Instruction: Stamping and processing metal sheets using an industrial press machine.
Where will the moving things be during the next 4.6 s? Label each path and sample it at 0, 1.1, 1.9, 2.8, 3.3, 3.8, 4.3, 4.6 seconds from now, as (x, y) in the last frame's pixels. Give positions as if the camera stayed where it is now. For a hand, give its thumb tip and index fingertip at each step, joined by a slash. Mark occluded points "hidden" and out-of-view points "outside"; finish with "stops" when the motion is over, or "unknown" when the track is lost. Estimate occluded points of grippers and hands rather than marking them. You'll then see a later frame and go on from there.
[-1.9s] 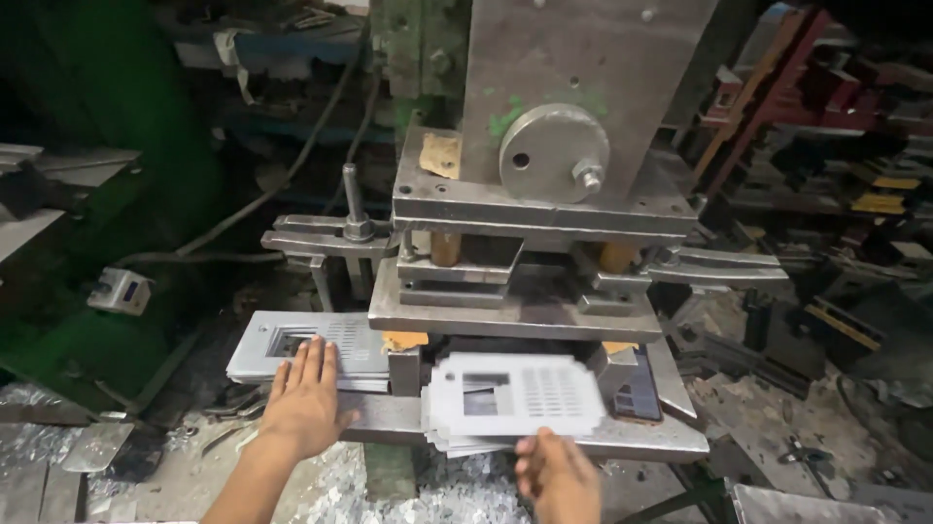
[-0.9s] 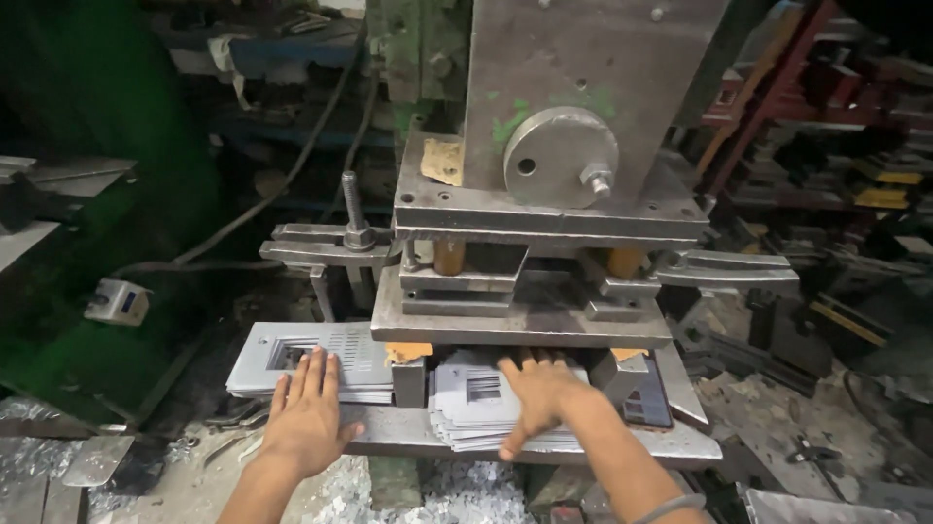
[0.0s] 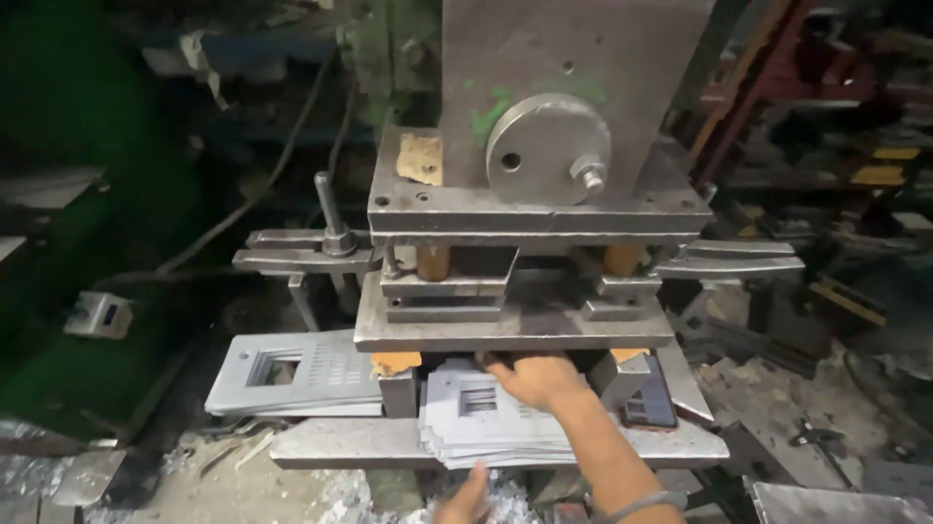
stack of notched metal plates: (501, 416) (512, 420) (541, 458) (538, 466) stops
slotted metal plate: (296, 370) (296, 370) (296, 370) (264, 376) (448, 385) (533, 275) stops
left hand: (473, 466)/(462, 451) (462, 435)/(432, 406) (339, 467)/(349, 455) (167, 409)/(177, 410) (317, 414)/(334, 405) (366, 400)/(387, 395) (201, 412)/(208, 422) (225, 377)/(218, 390)
right hand: (481, 365)/(492, 342) (431, 363)/(431, 342) (508, 448)/(505, 416) (515, 463)/(501, 417) (464, 472)/(463, 446) (536, 286)/(526, 282) (540, 291)/(534, 288) (536, 295)/(531, 292)

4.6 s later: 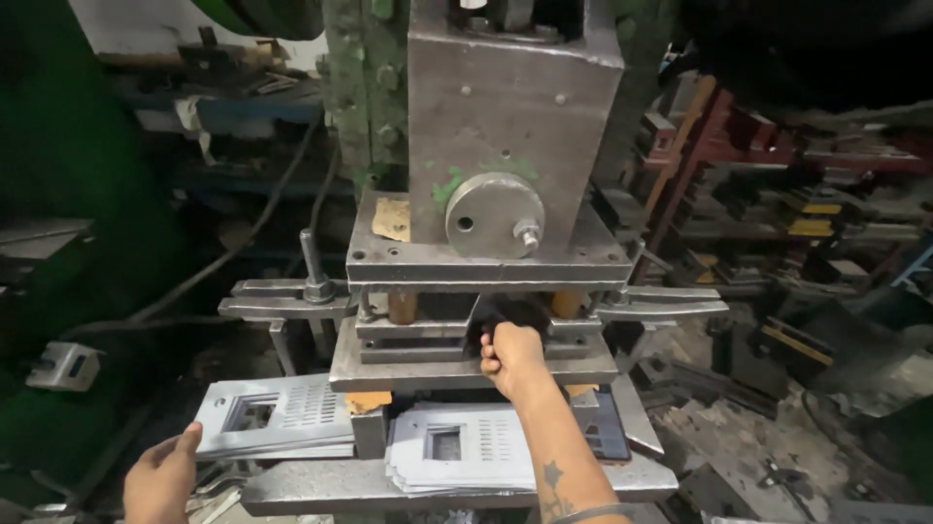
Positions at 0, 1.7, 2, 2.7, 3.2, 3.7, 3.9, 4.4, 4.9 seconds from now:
slotted metal plate: (499, 314) (474, 439) (474, 439) (474, 439) (474, 439) (474, 439) (474, 439) hidden hidden
slotted metal plate: (274, 412) (276, 449) (495, 369) (499, 316) (503, 314) (501, 321) (499, 317) (484, 423) (475, 440)
slotted metal plate: hidden (269, 409) (269, 409) (269, 409) (279, 413) (256, 439) (270, 443) (216, 439) (504, 352)
left hand: (196, 423)/(187, 438) outside (401, 390)/(418, 393) outside/(266, 509) (207, 435)/(185, 451) (156, 478)/(179, 488) (171, 497)/(187, 501) (105, 509)/(119, 509) (409, 376)/(428, 374)
right hand: (497, 334)/(492, 332) (489, 491)/(484, 515) (503, 410)/(486, 406) (495, 337)/(487, 333) (495, 337)/(488, 337) (499, 336)/(487, 331) (500, 327)/(492, 322) (510, 462)/(501, 471) (505, 370)/(489, 369)

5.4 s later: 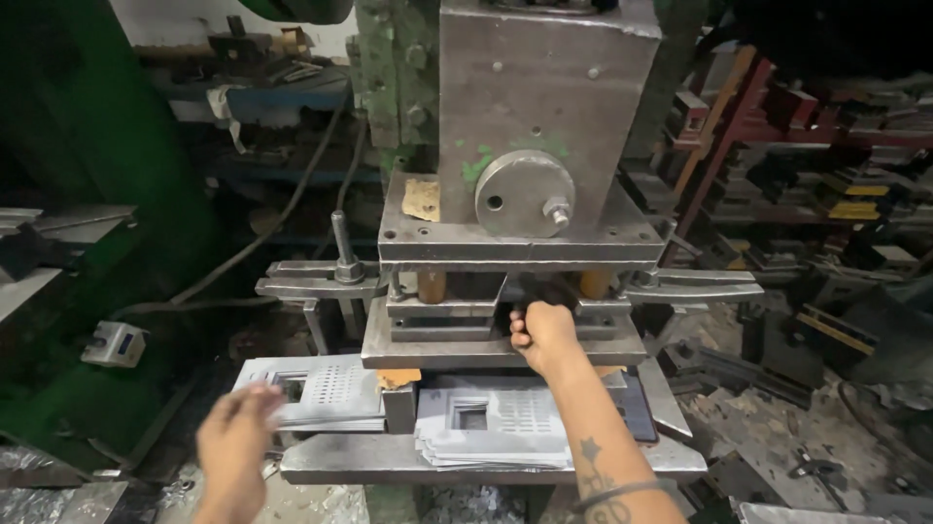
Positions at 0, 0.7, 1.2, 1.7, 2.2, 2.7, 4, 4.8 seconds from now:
slotted metal plate: (525, 293) (528, 293) (528, 293) (525, 301) (518, 412) (499, 422) stops
slotted metal plate: (311, 387) (309, 384) (284, 401) (281, 417) (261, 430) (515, 365) (532, 295) (509, 333)
slotted metal plate: hidden hidden (280, 370) (280, 370) (280, 370) (280, 370) (314, 389) (272, 411)
left hand: (257, 392)/(264, 385) (228, 401)/(227, 409) (201, 450)/(212, 445) (202, 472)/(208, 474) (170, 496)/(181, 500) (422, 383)/(437, 384) (256, 400)/(232, 414) (181, 468)/(193, 462)
right hand: (528, 315)/(520, 309) (527, 318)/(519, 314) (525, 315)/(515, 313) (521, 301)/(515, 303) (553, 452)/(543, 455) (526, 422)/(509, 414) (530, 319)/(515, 316) (538, 349)/(530, 356)

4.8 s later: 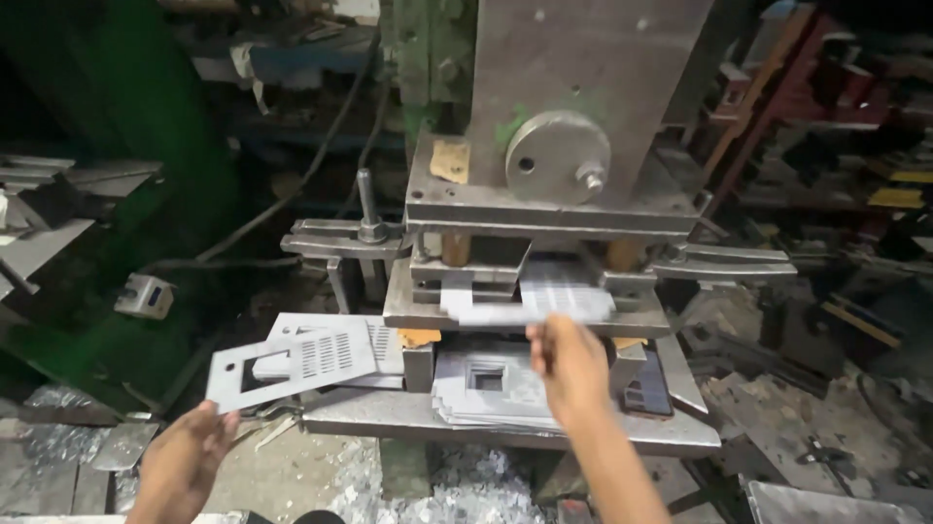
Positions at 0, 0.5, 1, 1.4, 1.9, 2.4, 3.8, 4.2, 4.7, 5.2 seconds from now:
slotted metal plate: (526, 301) (516, 386) (516, 386) (516, 386) (516, 386) (516, 386) hidden hidden hidden hidden
slotted metal plate: (292, 365) (370, 353) (553, 272) (552, 269) (553, 269) (552, 273) (519, 383) stops
slotted metal plate: (321, 325) (321, 325) (321, 325) (321, 325) (339, 348) (328, 347) (557, 263) (559, 268) (554, 263) (556, 270)
left hand: (206, 412)/(217, 408) (266, 396)/(282, 392) (460, 316)/(473, 318) (320, 347)/(329, 345) (287, 357)/(260, 362) (258, 360)/(254, 371) (422, 334)/(434, 330) (272, 344)/(247, 347) (266, 359)/(262, 364) (259, 362)/(260, 372)
right hand: (554, 319)/(545, 325) (532, 439)/(520, 458) (548, 283)/(537, 290) (558, 291)/(551, 282) (547, 287)/(536, 288) (548, 289)/(535, 282) (548, 274)/(535, 283) (555, 291)/(545, 285) stops

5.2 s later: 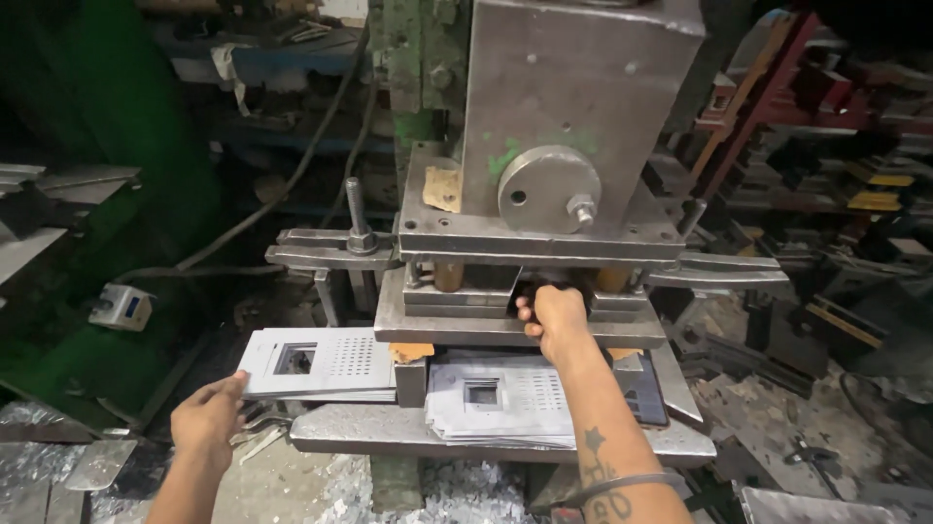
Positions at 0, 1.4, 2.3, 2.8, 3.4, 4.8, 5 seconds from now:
slotted metal plate: (542, 279) (504, 399) (504, 399) (504, 399) (504, 399) hidden hidden
slotted metal plate: (315, 360) (522, 336) (541, 271) (545, 277) (527, 345) (513, 399) (513, 399)
slotted metal plate: hidden (324, 357) (324, 357) (323, 357) (259, 368) (547, 274) (553, 277)
left hand: (241, 376)/(242, 386) (434, 365)/(448, 363) (282, 344)/(272, 339) (258, 370)/(242, 376) (162, 396)/(176, 393) (444, 339)/(462, 337) (394, 375)/(409, 368)
right hand: (541, 299)/(527, 294) (540, 380)/(529, 387) (535, 289)/(526, 286) (540, 290)/(531, 289) (558, 387)/(545, 388) (550, 283)/(542, 280) (549, 291)/(537, 285)

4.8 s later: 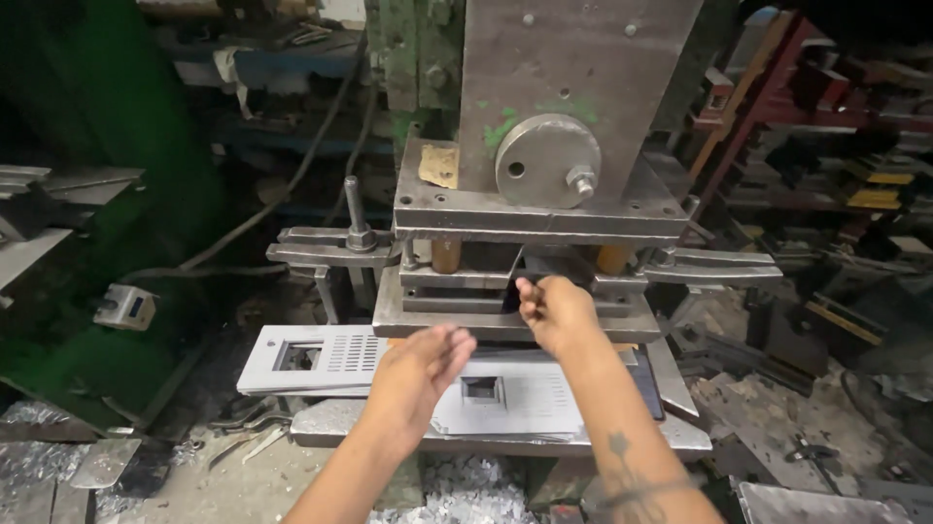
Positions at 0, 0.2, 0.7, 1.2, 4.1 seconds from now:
slotted metal plate: (539, 268) (545, 271) (538, 270) (537, 272) (530, 388)
left hand: (438, 332)/(456, 331) (388, 369)/(404, 362) (319, 351)/(302, 338) (322, 380)/(301, 364) (238, 134)/(198, 132)
right hand: (543, 277)/(535, 275) (542, 286)/(530, 280) (528, 291)/(522, 290) (534, 289)/(525, 285) outside/(916, 288)

